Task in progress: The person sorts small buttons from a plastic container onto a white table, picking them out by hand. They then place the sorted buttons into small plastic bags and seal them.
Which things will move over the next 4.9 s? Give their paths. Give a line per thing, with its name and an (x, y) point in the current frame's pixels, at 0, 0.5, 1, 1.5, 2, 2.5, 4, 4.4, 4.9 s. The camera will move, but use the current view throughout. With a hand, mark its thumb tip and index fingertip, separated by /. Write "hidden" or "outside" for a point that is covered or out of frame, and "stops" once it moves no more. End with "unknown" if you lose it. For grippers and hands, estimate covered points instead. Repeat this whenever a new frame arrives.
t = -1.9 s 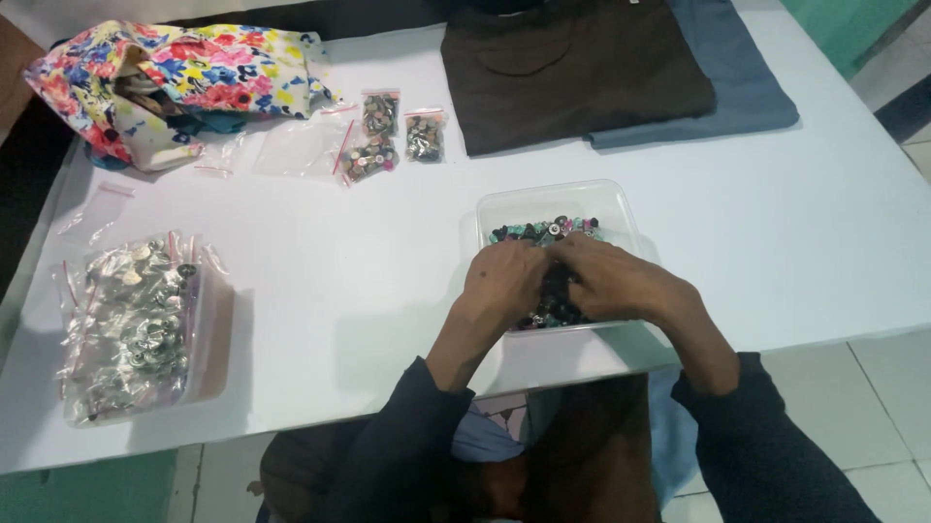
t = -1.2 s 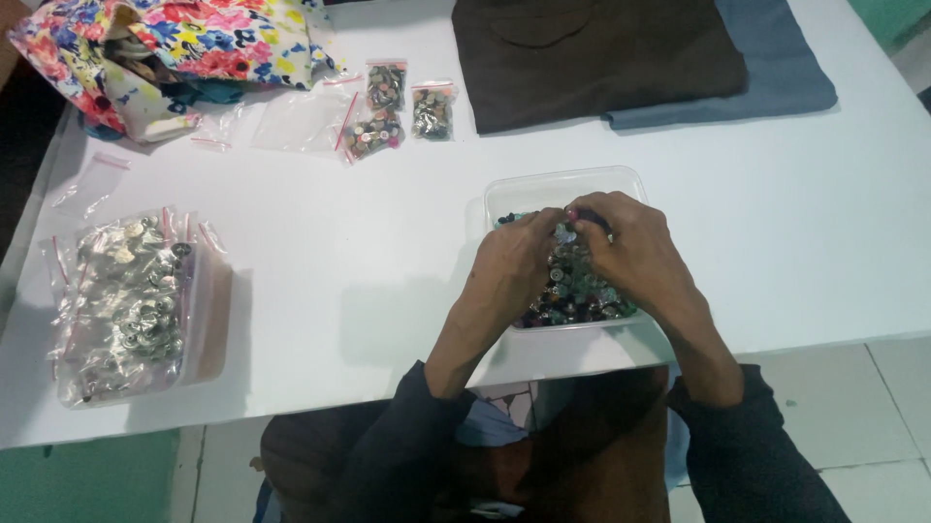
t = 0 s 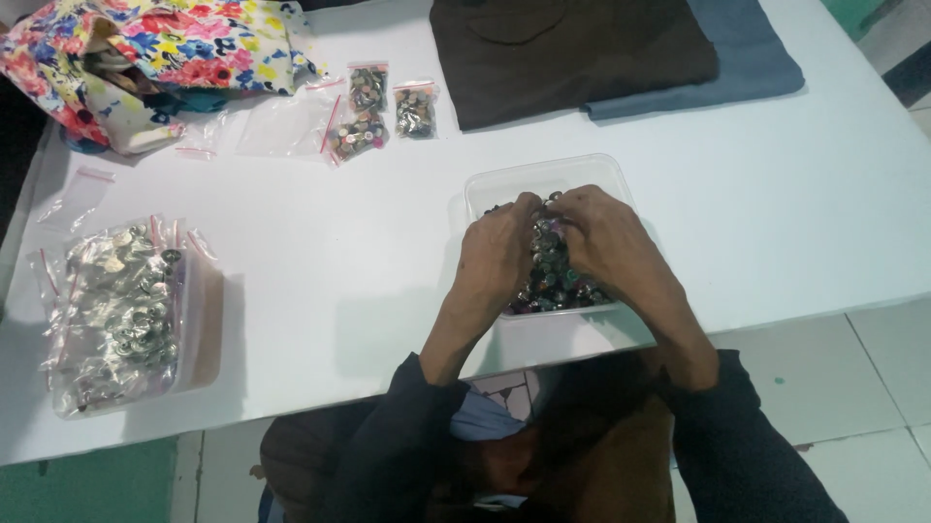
left hand: (523, 232)/(533, 214) (529, 236)/(537, 198) (517, 251)/(542, 232) (523, 246)/(536, 224) (523, 235)/(525, 239) (524, 238)/(524, 236) (525, 210)/(533, 191) (523, 211)/(535, 203) (530, 208)/(545, 201)
right hand: (566, 223)/(547, 212) (563, 258)/(542, 251) (576, 221)/(549, 215) (574, 233)/(555, 221) (575, 246)/(565, 239) (570, 239)/(556, 218) (560, 197)/(546, 189) (560, 207)/(550, 195) (560, 199)/(551, 185)

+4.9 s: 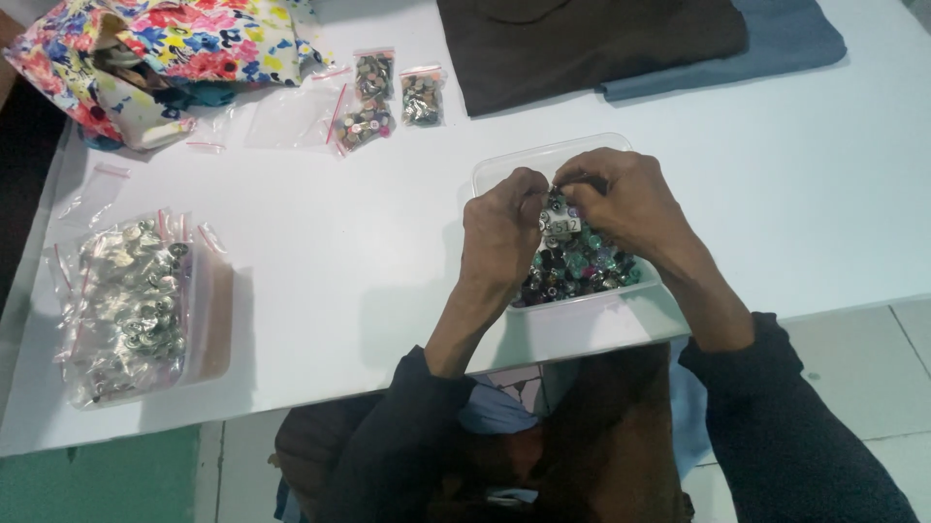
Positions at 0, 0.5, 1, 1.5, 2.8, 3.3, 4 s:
left hand: (535, 198)/(550, 191) (517, 200)/(527, 198) (523, 217)/(531, 214) (517, 209)/(528, 205) (518, 212)/(522, 210) (508, 204)/(512, 192) (516, 202)/(521, 191)
right hand: (567, 189)/(558, 174) (561, 211)/(547, 203) (579, 228)/(564, 225) (557, 232)/(544, 226) (536, 212)/(531, 211) (549, 238)/(532, 225) (545, 236)/(535, 218)

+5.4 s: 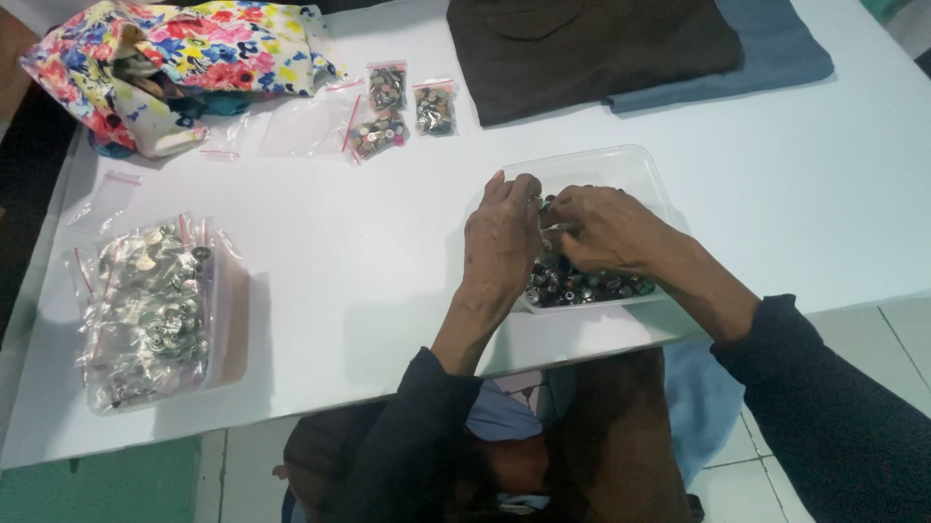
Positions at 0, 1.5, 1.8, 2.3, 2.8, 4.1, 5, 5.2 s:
left hand: (533, 205)/(537, 196) (382, 265)/(375, 273) (394, 281)/(383, 272) (388, 275)/(381, 270) (389, 277)/(378, 269) (559, 245)/(575, 237) (562, 261)/(575, 239) (563, 258)/(574, 239)
right hand: (559, 239)/(551, 228) (414, 263)/(391, 255) (406, 268)/(407, 258) (401, 271)/(402, 258) (402, 273)/(402, 257) (584, 215)/(580, 197) (621, 211)/(609, 203) (631, 252)/(622, 243)

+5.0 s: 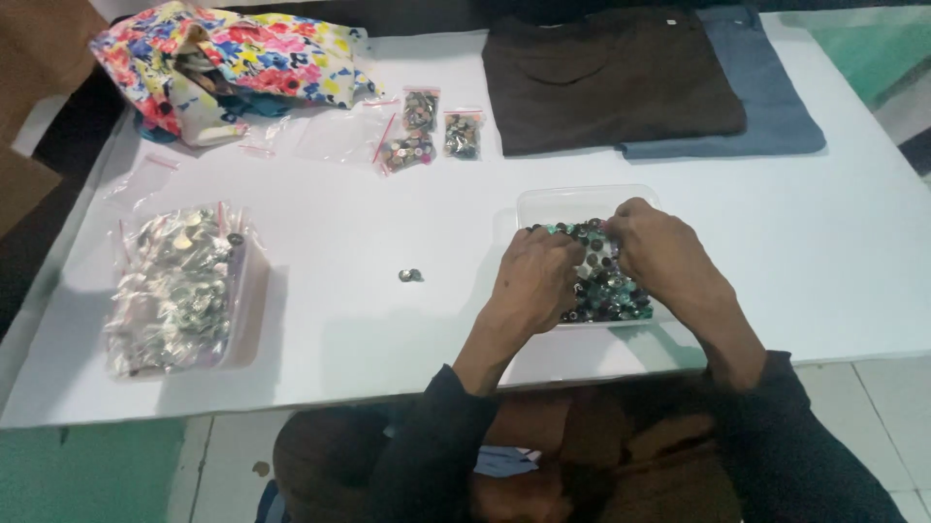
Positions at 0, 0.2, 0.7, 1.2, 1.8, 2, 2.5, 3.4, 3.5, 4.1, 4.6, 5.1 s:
dark round metallic button: hidden hidden hidden hidden hidden hidden hidden hidden hidden hidden (412, 295) (385, 294)
shiny silver button: hidden hidden hidden hidden hidden hidden hidden hidden hidden hidden (422, 289) (396, 291)
left hand: (566, 285)/(580, 266) (567, 283)/(579, 266) (573, 297)/(579, 284) (590, 282)/(598, 251) (591, 275)/(593, 257) (590, 277)/(598, 257) (587, 257)/(596, 246) (585, 260)/(588, 252) (584, 258)/(589, 251) (594, 246)/(600, 241) (423, 302)/(418, 303) (392, 296)/(392, 294)
right hand: (624, 246)/(614, 238) (630, 285)/(622, 275) (638, 280)/(614, 273) (605, 251)/(602, 244) (606, 266)/(588, 258) (604, 264)/(583, 250) (601, 268)/(589, 253) (609, 241)/(597, 236) (608, 237)/(601, 232) (602, 242)/(598, 238) (428, 289)/(428, 287) (410, 289)/(407, 280)

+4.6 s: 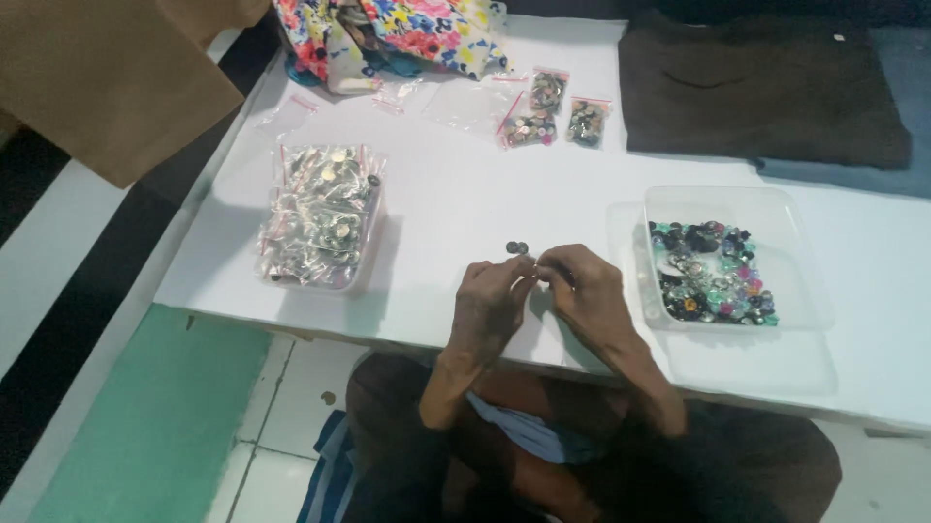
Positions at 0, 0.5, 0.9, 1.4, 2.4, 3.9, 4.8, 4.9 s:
dark round metallic button: (529, 267) (501, 260) (500, 262) (496, 261) (506, 259) (510, 266) stops
shiny silver button: (537, 264) (509, 261) (514, 265) (505, 257) (521, 264) stops
left hand: (536, 277)/(534, 276) (502, 266)/(504, 264) (503, 265)/(509, 257) (506, 265)/(507, 251) (508, 269)/(506, 248) (680, 266)/(713, 256) (672, 244)/(715, 214) (691, 242)/(716, 217)
right hand: (541, 266)/(541, 263) (522, 263)/(521, 254) (529, 258)/(531, 250) (521, 258)/(533, 242) (527, 264)/(536, 237) (729, 288)/(708, 267) (723, 250)/(706, 255) (728, 243)/(708, 244)

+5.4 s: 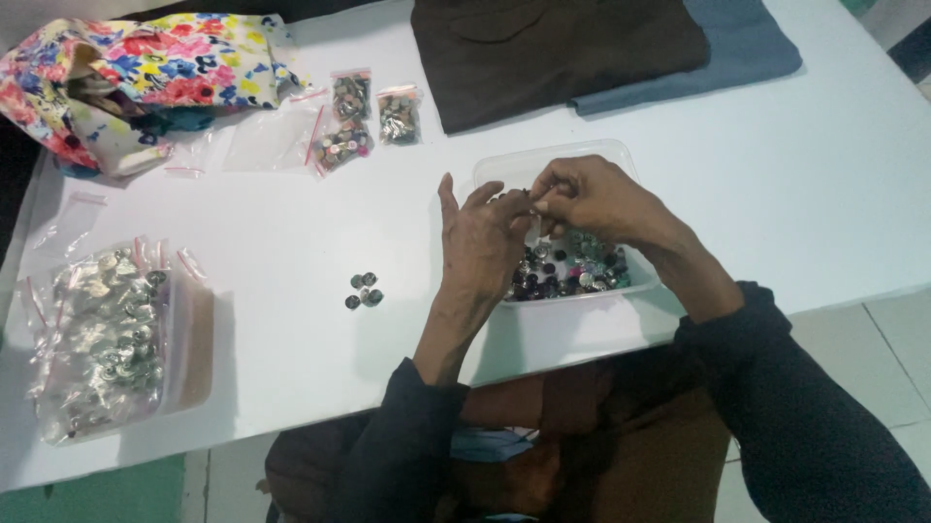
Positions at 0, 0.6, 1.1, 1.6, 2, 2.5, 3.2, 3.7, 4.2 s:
small metallic button: (535, 208) (545, 219) (551, 217) (451, 286) (377, 336) (360, 322) (359, 315) (363, 301) (363, 297)
left hand: (530, 218)/(532, 215) (533, 222)/(537, 222) (540, 221)/(545, 213) (494, 223)/(511, 210) (351, 347)/(347, 341) (343, 333)/(344, 322) (350, 329)/(328, 299) (351, 320)/(342, 299) (345, 312)/(338, 294)
right hand: (539, 208)/(534, 201) (559, 231)/(547, 221) (560, 218)/(549, 211) (541, 219)/(531, 199) (386, 340)/(377, 336) (364, 322)/(361, 286) (356, 311)/(362, 263) (364, 306)/(373, 275) (367, 304)/(370, 279)

